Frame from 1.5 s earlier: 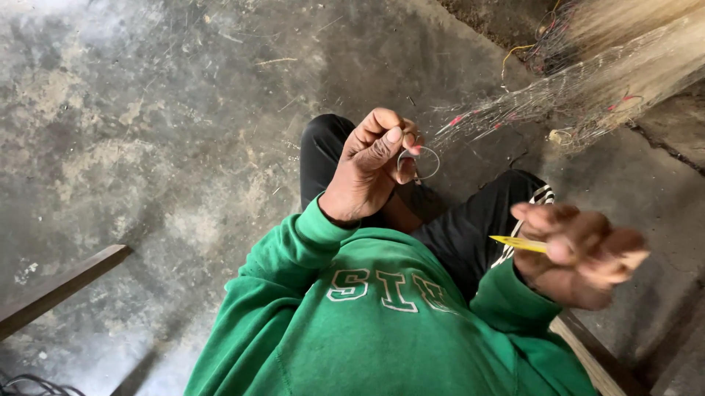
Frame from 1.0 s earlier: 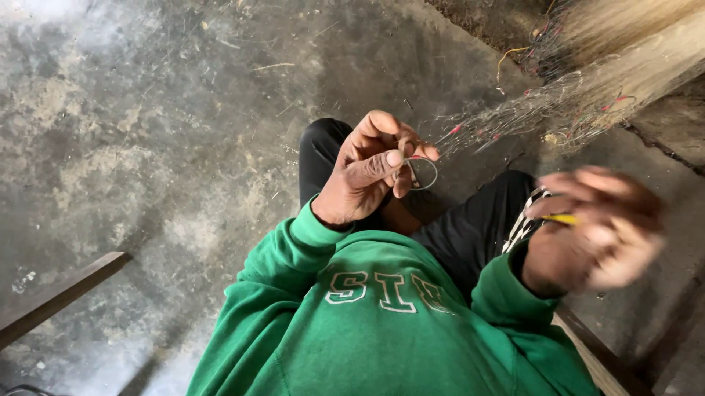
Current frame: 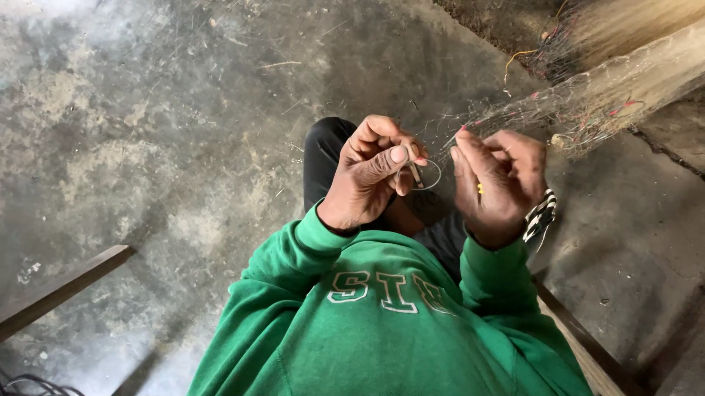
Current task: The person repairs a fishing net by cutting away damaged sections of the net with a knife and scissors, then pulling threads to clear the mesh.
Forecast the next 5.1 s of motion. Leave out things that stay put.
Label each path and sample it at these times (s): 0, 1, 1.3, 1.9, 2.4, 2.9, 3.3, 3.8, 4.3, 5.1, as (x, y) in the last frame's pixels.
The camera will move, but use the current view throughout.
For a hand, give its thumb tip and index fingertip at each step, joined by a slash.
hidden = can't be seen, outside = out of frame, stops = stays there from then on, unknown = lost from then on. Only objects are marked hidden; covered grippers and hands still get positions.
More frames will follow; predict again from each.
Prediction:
yellow netting needle: (480, 188) (455, 225) (442, 230) (437, 243) (406, 254) (507, 257) (557, 199) (576, 176) (476, 209) (565, 164)
metal ring with red binding: (422, 174) (414, 175) (416, 175) (414, 178) (413, 180) (396, 170) (395, 169) (393, 161) (399, 169) (391, 167)
pale nylon fishing net: (593, 97) (578, 99) (576, 100) (571, 100) (571, 102) (549, 92) (564, 89) (585, 81) (576, 86) (575, 86)
left hand: (405, 152)/(398, 135) (393, 156)/(390, 143) (391, 152)/(390, 140) (387, 171)/(385, 153) (407, 195)/(384, 179) (325, 165)/(367, 142) (293, 151)/(361, 141) (277, 128)/(358, 134) (294, 147)/(374, 137) (304, 165)/(364, 146)
right hand: (457, 151)/(461, 135) (424, 187)/(421, 186) (414, 195)/(409, 190) (407, 207)/(396, 206) (380, 225)/(364, 222) (482, 243)/(486, 237) (627, 198)/(613, 158) (607, 177)/(582, 173) (482, 219)/(477, 210) (550, 174)/(568, 147)

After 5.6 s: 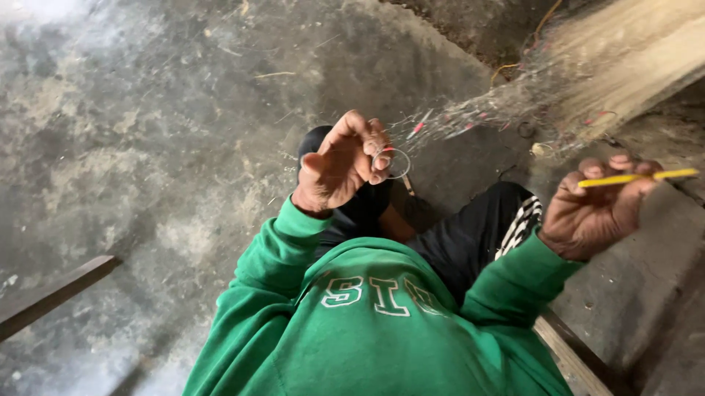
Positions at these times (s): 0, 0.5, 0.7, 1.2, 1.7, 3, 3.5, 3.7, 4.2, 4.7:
yellow netting needle: (637, 177) (633, 158) (629, 169) (495, 214) (456, 220) (496, 218) (653, 259) (597, 252) (424, 188) (419, 182)
metal ring with red binding: (390, 163) (394, 163) (395, 160) (388, 159) (384, 161) (378, 162) (400, 179) (402, 183) (396, 191) (393, 192)
pale nylon fishing net: (567, 86) (581, 81) (583, 82) (557, 83) (548, 87) (541, 88) (555, 101) (552, 103) (537, 102) (534, 107)
left hand: (310, 160)/(363, 144) (311, 154)/(366, 143) (308, 150)/(365, 140) (309, 141)/(360, 140) (313, 173)/(362, 131) (317, 166)/(350, 133) (356, 177)/(380, 151) (356, 176)/(381, 157) (358, 225)/(380, 158) (347, 215)/(378, 158)
right hand: (648, 189)/(642, 170) (650, 168)/(644, 148) (643, 170)/(637, 154) (494, 222)/(477, 210) (457, 230)/(448, 214) (497, 221)/(496, 221) (673, 274)/(638, 249) (681, 269)/(640, 275) (418, 191)/(426, 180) (411, 179)/(421, 177)

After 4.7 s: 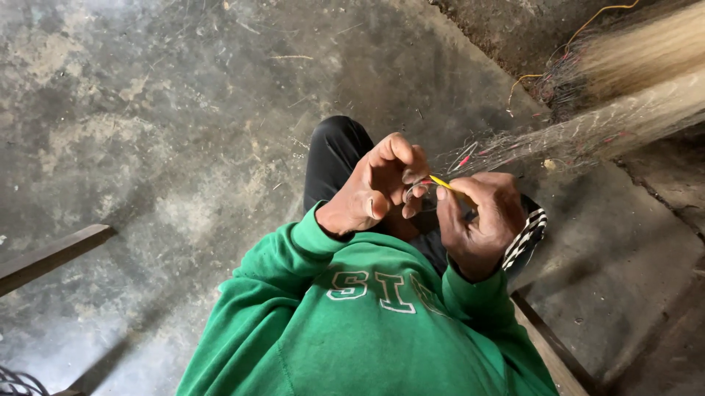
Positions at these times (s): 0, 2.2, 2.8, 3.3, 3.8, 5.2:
yellow netting needle: (449, 188) (392, 218) (389, 207) (428, 229) (394, 251) (493, 207)
metal ring with red binding: (424, 196) hidden (424, 173) (422, 171) (421, 170) (440, 191)
pale nylon fishing net: (586, 126) (596, 129) (592, 117) (592, 115) (589, 114) (604, 131)
left hand: (376, 215)/(410, 159) (400, 145)/(418, 158) (390, 144)/(404, 140) (386, 142)/(402, 141) (385, 141)/(401, 140) (441, 168)/(445, 168)
right hand: (442, 184)/(452, 184) (472, 246)/(461, 260) (382, 218)/(377, 212) (410, 211)/(406, 200) (370, 240)/(357, 232) (457, 193)/(460, 189)

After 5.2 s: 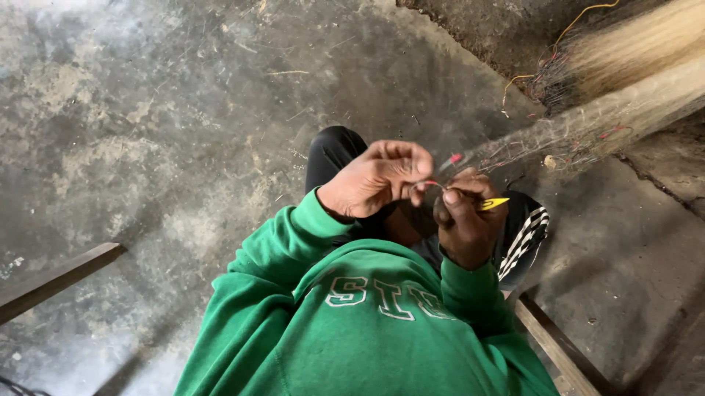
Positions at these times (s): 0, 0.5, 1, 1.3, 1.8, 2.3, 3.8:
yellow netting needle: (485, 205) (478, 193) (487, 198) (489, 195) (483, 198) (472, 192) (557, 245)
metal ring with red binding: (431, 191) (425, 185) (428, 186) (429, 190) (428, 188) (427, 180) (424, 177)
pale nylon fishing net: (584, 123) (577, 118) (574, 121) (573, 120) (562, 123) (559, 123) (565, 118)
left hand: (429, 169)/(434, 168) (415, 157)/(420, 148) (418, 181)/(419, 143) (414, 192)/(419, 155) (405, 191)/(411, 157) (396, 176)/(407, 145) (396, 176)/(393, 165)
right hand: (448, 192)/(451, 188) (442, 190)/(447, 186) (447, 192)/(453, 187) (448, 197)/(454, 191) (447, 194)/(450, 185) (429, 191)/(432, 191) (577, 265)/(530, 228)

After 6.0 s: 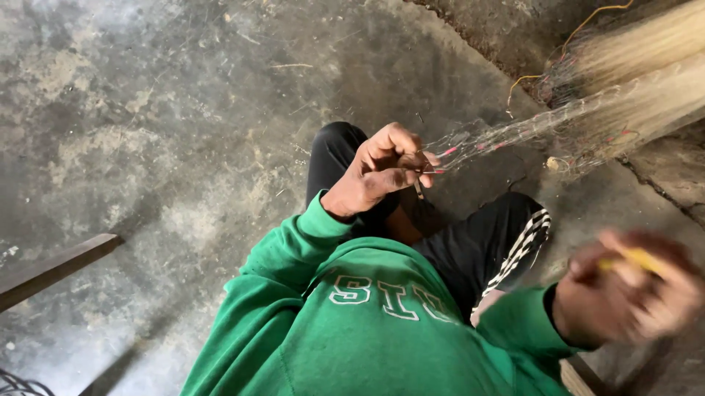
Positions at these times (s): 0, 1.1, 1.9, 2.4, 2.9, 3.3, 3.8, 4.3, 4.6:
yellow netting needle: (637, 261) (444, 187) (441, 181) (471, 250) (422, 272) (429, 318) (437, 236) (439, 161) (435, 165)
pale nylon fishing net: (584, 117) (571, 118) (575, 120) (576, 124) (567, 116) (561, 120) (558, 113) (550, 111) (542, 115)
left hand: (415, 178)/(409, 162) (387, 177)/(408, 150) (383, 145)/(418, 156) (420, 166)/(422, 163) (412, 167)/(401, 150) (419, 177)/(405, 154) (388, 137)/(409, 130) (391, 154)/(405, 124) (415, 197)/(404, 142)
right hand: (604, 261)/(605, 243) (443, 189)/(453, 187) (435, 181)/(450, 182) (472, 252)/(471, 244) (400, 269)/(389, 254) (389, 307)/(378, 293) (430, 252)/(419, 201) (452, 159)/(429, 137) (451, 162)/(429, 144)

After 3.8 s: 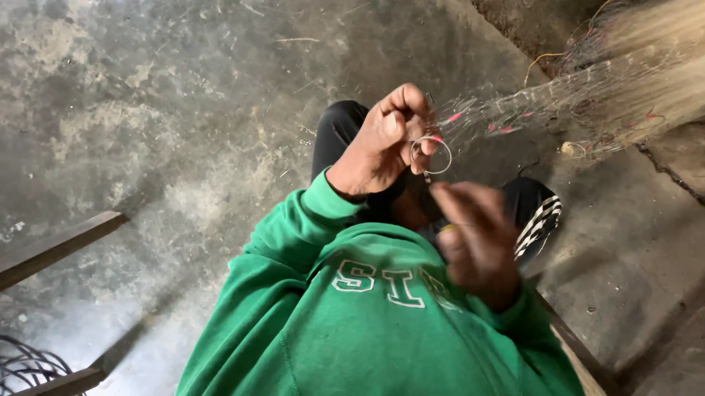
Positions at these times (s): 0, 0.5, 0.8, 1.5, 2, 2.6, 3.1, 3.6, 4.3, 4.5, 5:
yellow netting needle: (448, 229) (454, 148) (449, 153) (450, 152) (451, 152) (550, 204) (370, 290) (448, 159) (436, 162) (444, 162) (445, 164)
metal ring with red binding: (432, 155) (429, 154) (430, 158) (433, 163) (430, 166) (430, 161) (435, 159) (419, 169) (415, 168) (416, 168) (423, 174)
pale nylon fishing net: (589, 97) (582, 95) (572, 99) (581, 101) (590, 103) (591, 99) (610, 104) (589, 101) (579, 99) (583, 98) (603, 100)
left hand: (400, 121)/(422, 114) (403, 140)/(417, 107) (427, 186)/(417, 126) (434, 211)/(418, 149) (407, 157)/(425, 134) (428, 159)/(411, 132) (436, 183)/(410, 146) (374, 154)/(408, 122) (372, 130)/(408, 123) (371, 135)/(406, 128) (379, 144)/(410, 135)
right hand: (441, 246)/(431, 191) (468, 147)/(445, 122) (467, 150)/(444, 130) (461, 151)/(444, 136) (447, 155)/(450, 141) (537, 227)/(537, 198) (361, 325)/(341, 262) (451, 161)/(452, 157) (438, 157)/(444, 161) (445, 158)/(452, 164) (448, 158)/(454, 163)

